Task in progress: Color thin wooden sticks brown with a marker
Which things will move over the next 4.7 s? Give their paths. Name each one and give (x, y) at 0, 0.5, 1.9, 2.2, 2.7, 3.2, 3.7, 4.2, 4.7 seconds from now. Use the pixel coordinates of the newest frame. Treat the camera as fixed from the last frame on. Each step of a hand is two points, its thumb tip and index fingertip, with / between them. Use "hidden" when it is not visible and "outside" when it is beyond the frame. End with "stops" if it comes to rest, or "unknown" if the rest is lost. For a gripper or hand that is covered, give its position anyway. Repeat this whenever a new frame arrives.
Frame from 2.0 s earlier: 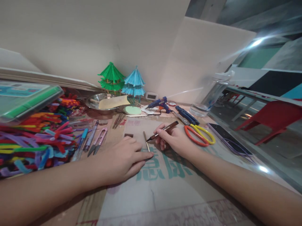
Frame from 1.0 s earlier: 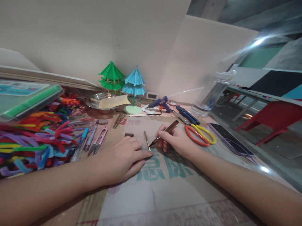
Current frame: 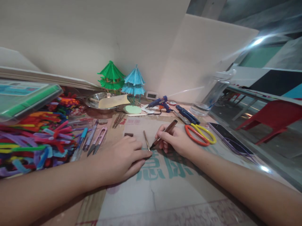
brown marker: (164, 134) (164, 134) (163, 130) (164, 133) (163, 133) (167, 125) (161, 130) (167, 128) (164, 136)
thin wooden stick: (147, 141) (147, 141) (147, 141) (147, 141) (147, 141) (148, 142) (142, 145) (143, 145) (142, 150)
left hand: (145, 161)/(151, 158) (145, 160)/(151, 157) (145, 161)/(152, 156) (145, 160)/(152, 156) (145, 161)/(152, 156) (145, 156)/(146, 138) (144, 155)/(146, 142) (144, 154)/(148, 142) (138, 151)/(147, 145)
right hand: (154, 134)/(157, 138) (154, 134)/(157, 138) (154, 130)/(156, 133) (154, 134)/(158, 137) (154, 133)/(157, 136) (160, 123)/(156, 125) (158, 132)/(151, 130) (165, 123)/(155, 129) (156, 133)/(157, 138)

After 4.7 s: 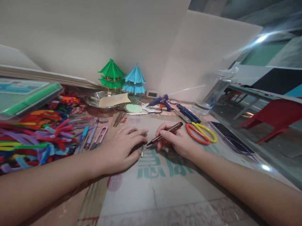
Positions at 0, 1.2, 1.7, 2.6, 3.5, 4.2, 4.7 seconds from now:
right hand: (156, 132)/(157, 137) (152, 132)/(156, 136) (151, 136)/(157, 140) (152, 133)/(157, 137) (151, 135)/(157, 139) stops

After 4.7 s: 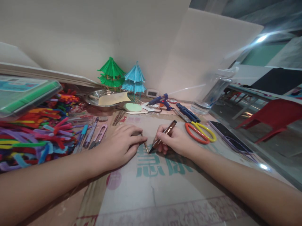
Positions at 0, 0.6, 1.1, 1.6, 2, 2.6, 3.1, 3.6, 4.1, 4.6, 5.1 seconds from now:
right hand: (151, 135)/(157, 139) (152, 136)/(158, 139) (152, 133)/(158, 138) stops

